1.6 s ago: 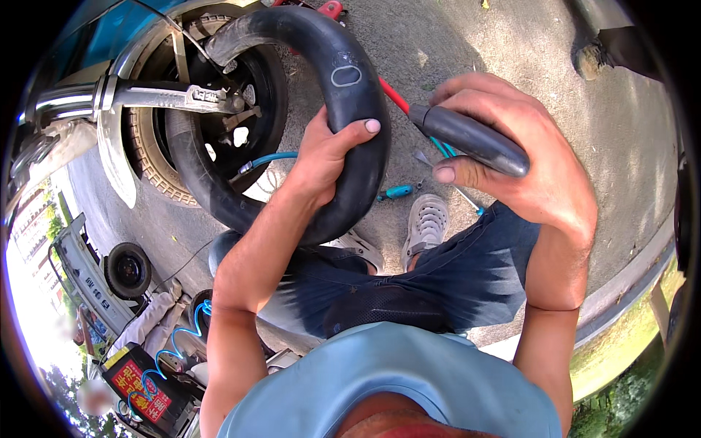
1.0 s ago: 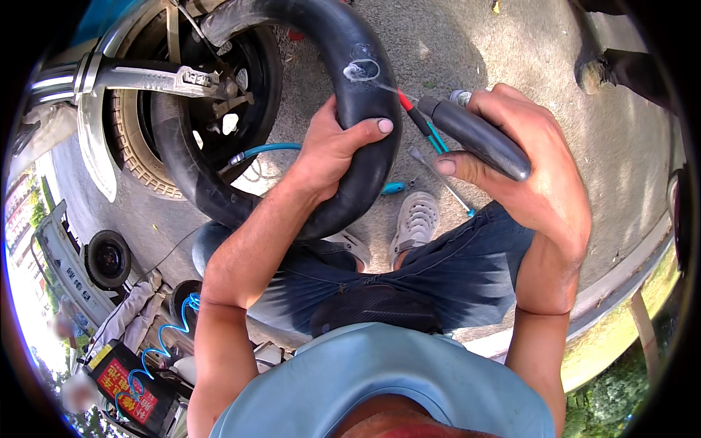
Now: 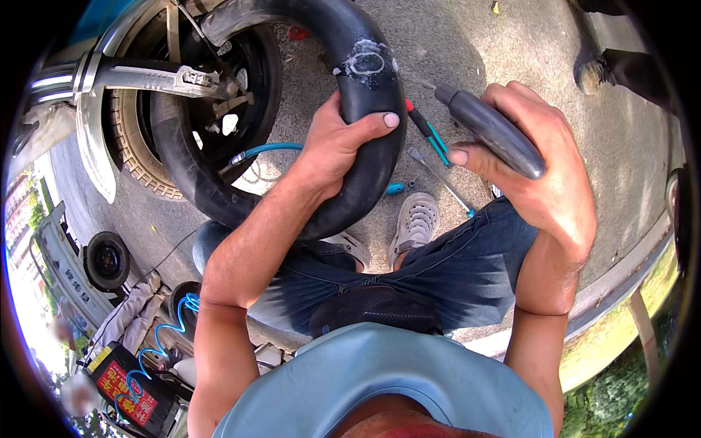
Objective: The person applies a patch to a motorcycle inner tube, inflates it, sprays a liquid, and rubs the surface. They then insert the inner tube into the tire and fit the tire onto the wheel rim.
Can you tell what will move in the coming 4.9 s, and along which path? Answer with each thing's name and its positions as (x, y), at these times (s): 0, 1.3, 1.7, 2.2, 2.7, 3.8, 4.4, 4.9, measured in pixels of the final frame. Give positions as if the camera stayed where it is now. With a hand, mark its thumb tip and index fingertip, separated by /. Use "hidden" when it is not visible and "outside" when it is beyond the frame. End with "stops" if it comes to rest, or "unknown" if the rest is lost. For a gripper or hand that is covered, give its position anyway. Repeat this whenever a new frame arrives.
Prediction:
black rubber inner tube: (369, 90) (371, 88) (373, 88) (370, 88) (369, 88) (360, 89) (356, 111) (362, 82)
green spray bottle with black trigger head: (493, 131) (496, 160) (493, 162) (496, 142) (534, 70) (494, 50) stops
right hand: (459, 165)/(479, 115) (474, 193)/(484, 139) (467, 194)/(479, 141) (464, 174)/(485, 124) (531, 27)/(547, 3) (412, 30)/(387, 17) (354, 162)/(331, 68) (350, 112)/(332, 25)

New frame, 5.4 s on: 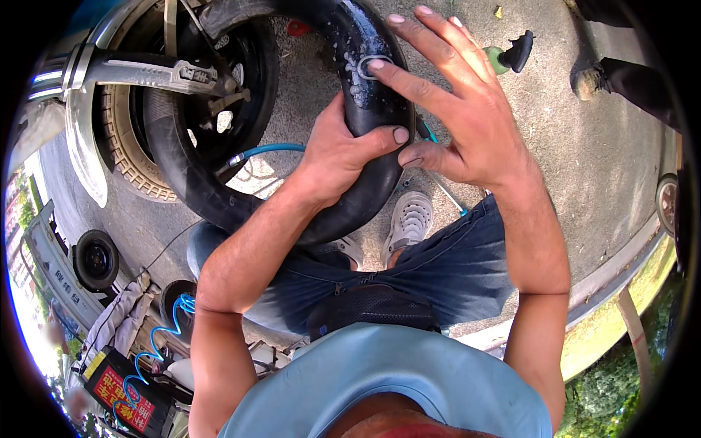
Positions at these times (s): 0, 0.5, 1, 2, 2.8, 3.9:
right hand: (391, 162)/(371, 73) (398, 132)/(391, 46) (401, 141)/(396, 51) (388, 124)/(375, 44) (411, 120)/(409, 52) (379, 131)/(381, 56)

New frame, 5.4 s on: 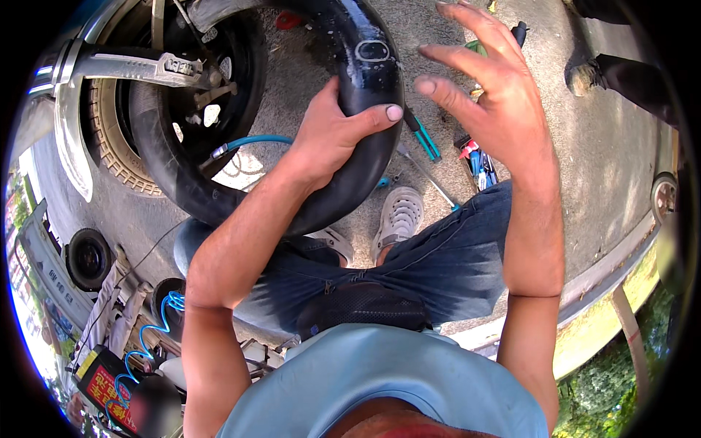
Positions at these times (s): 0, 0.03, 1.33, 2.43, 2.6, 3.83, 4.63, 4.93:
black rubber inner tube: (371, 79) (372, 79) (248, 204) (261, 196) (303, 177) (343, 142) stops
red tire inflator with gauge and blue hose: (254, 140) (254, 140) (297, 139) (294, 127) (270, 141) (244, 213) (259, 194) (259, 194)
left hand: (399, 115)/(377, 86) (400, 114)/(378, 87) (207, 165)/(218, 143) (245, 146)/(244, 132) (284, 127)/(280, 117) (240, 233)/(233, 233) (196, 185)/(205, 174) (210, 184)/(215, 175)
right hand: (418, 90)/(422, 40) (424, 82)/(426, 31) (243, 106)/(251, 109) (264, 35)/(250, 57) (255, 67)/(241, 91) (418, 165)/(418, 163) (425, 10)/(438, 12) (427, 1)/(434, 1)

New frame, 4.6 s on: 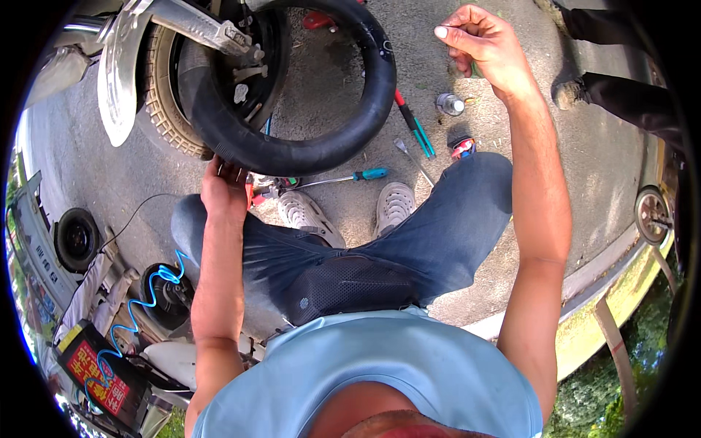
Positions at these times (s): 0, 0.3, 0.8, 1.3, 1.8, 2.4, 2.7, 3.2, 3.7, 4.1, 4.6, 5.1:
black rubber inner tube: (356, 134) (356, 134) (356, 134) (356, 134) (356, 134) (338, 147) (328, 151) stops
small metal valve core tool: hidden hidden outside outside outside (298, 50) (281, 90) (271, 92) (281, 91) (275, 95) (269, 92) (272, 88)
left hand: (216, 158)/(225, 150) (229, 159)/(235, 151) (166, 150)/(138, 153) (153, 188)/(130, 193) (179, 146)/(141, 153) (212, 133)/(245, 114) (203, 128)/(253, 101) (205, 127)/(254, 101) (204, 127)/(256, 104) (200, 128)/(255, 105) stops
right hand: (440, 31)/(449, 34) (440, 23)/(444, 23) outside outside outside (305, 40)/(313, 41) (284, 74)/(295, 77) (270, 80)/(283, 78) (268, 79)/(296, 89) (272, 97)/(283, 83) (266, 81)/(268, 87) (273, 79)/(285, 72)

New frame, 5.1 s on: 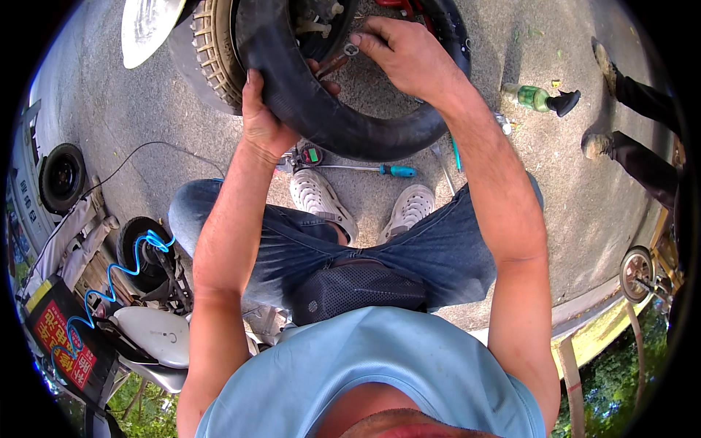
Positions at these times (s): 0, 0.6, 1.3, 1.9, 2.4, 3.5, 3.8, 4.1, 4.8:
black rubber inner tube: (378, 140) (380, 139) (378, 139) (378, 138) (392, 137) (392, 134) (388, 135) (309, 123) (333, 118)
small metal valve core tool: (350, 50) (355, 47) (356, 51) (371, 41) (465, 96) hidden hidden hidden hidden
left hand: (237, 70)/(312, 63) (240, 68)/(313, 61) (239, 69)/(313, 63) (240, 69)/(313, 61) (296, 74)/(297, 63) (310, 35)/(317, 44) (304, 37)/(311, 43) (247, 71)/(266, 75) (252, 103)/(258, 101)
right hand: (354, 41)/(365, 38) (355, 33)/(365, 57) (356, 36)/(350, 26) (358, 47)/(355, 36) (463, 99)/(464, 94) (443, 29)/(456, 26) (426, 33)/(431, 30) (383, 4)/outside outside

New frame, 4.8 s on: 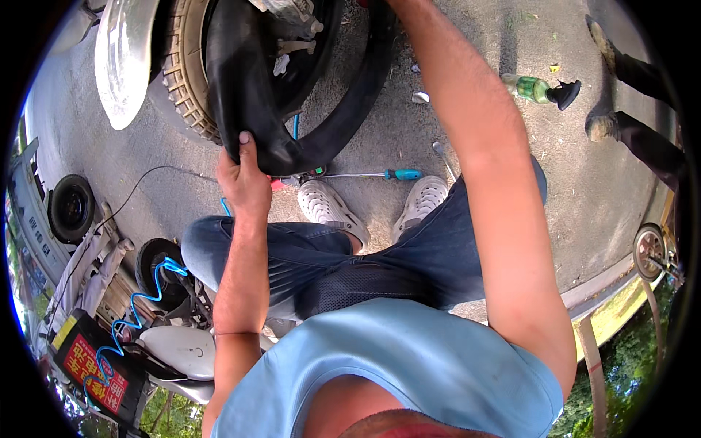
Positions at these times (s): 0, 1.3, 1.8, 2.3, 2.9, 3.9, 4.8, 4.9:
black rubber inner tube: (329, 137) (347, 118) (288, 90) (311, 30) (322, 42) stops
motorcycle wheel with dusty treaded tire: (186, 77) (186, 77) (186, 77) (186, 77) (235, 118) (241, 116) (256, 103) (260, 102)
left hand: (247, 133)/(253, 128) (256, 113)/(236, 123) (332, 123)/(320, 110) (429, 58)/(412, 33) (257, 128)/(223, 126) (284, 124)/(242, 110) (189, 124)/(222, 95) (196, 124)/(229, 97)
right hand: outside outside (322, 75)/(317, 74) (311, 155)/(300, 145) (304, 108)/(281, 87) (306, 130)/(306, 124) (341, 99)/(335, 81) (342, 102)/(337, 85)

